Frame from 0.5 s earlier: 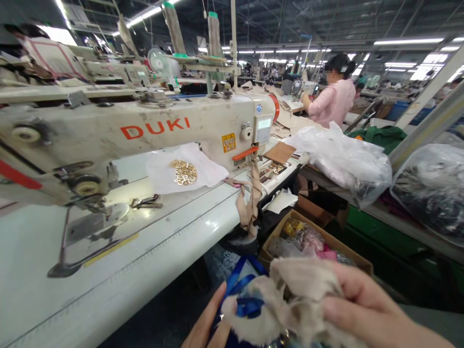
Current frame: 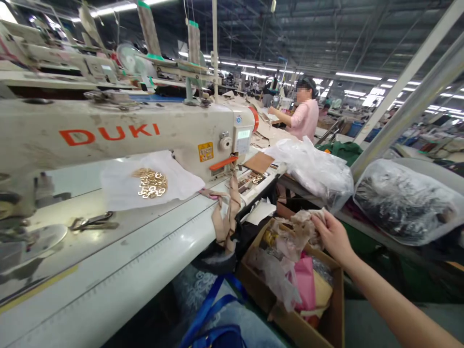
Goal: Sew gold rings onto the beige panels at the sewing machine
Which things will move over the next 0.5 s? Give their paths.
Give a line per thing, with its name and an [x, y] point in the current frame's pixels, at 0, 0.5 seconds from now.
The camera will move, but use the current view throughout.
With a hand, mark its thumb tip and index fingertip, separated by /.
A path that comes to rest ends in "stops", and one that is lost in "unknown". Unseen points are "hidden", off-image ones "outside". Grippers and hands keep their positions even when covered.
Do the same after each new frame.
crumpled beige cloth: [299, 231] [289, 239]
right hand: [307, 219]/[310, 220] [273, 239]/[273, 237]

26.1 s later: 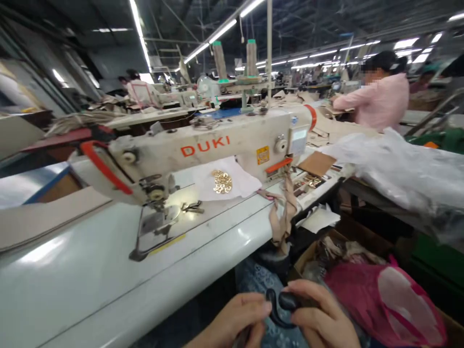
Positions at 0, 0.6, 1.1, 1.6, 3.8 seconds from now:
black ear-hook earpiece: [281, 306] [230, 323] [225, 323] [218, 343] outside
black smartphone: [241, 338] outside outside hidden hidden
left hand: [271, 301]/[277, 325] [225, 323]/[223, 341] [218, 314]/[214, 331] [217, 344]/outside outside
right hand: [300, 317]/[291, 323] [241, 322]/[239, 319] [225, 339]/[237, 338] outside outside

